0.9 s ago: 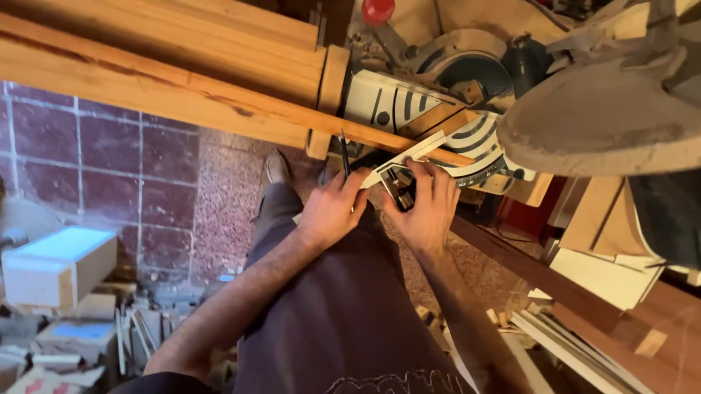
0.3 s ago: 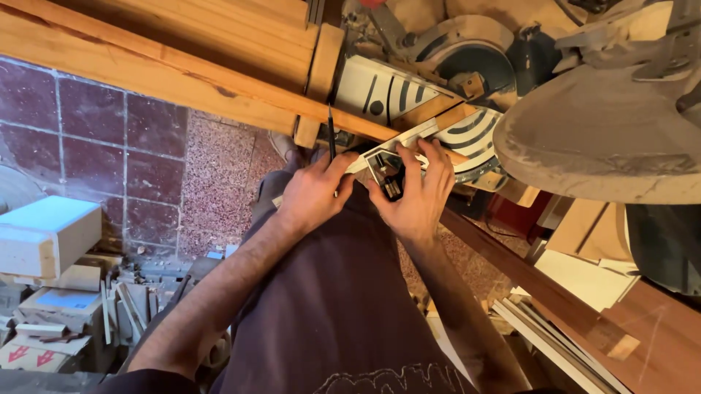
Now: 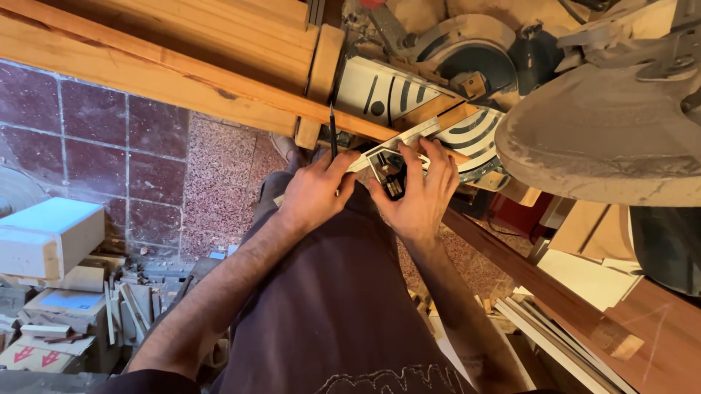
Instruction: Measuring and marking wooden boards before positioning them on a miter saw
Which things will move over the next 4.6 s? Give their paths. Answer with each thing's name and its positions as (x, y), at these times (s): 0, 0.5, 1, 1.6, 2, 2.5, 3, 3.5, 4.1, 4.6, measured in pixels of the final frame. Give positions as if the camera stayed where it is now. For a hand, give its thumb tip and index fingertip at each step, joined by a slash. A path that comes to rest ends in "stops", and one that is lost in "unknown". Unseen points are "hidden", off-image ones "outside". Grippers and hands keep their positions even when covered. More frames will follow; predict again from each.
right hand: (370, 175)/(401, 146) (374, 170)/(405, 141) (374, 169)/(406, 139) (375, 167)/(407, 138) stops

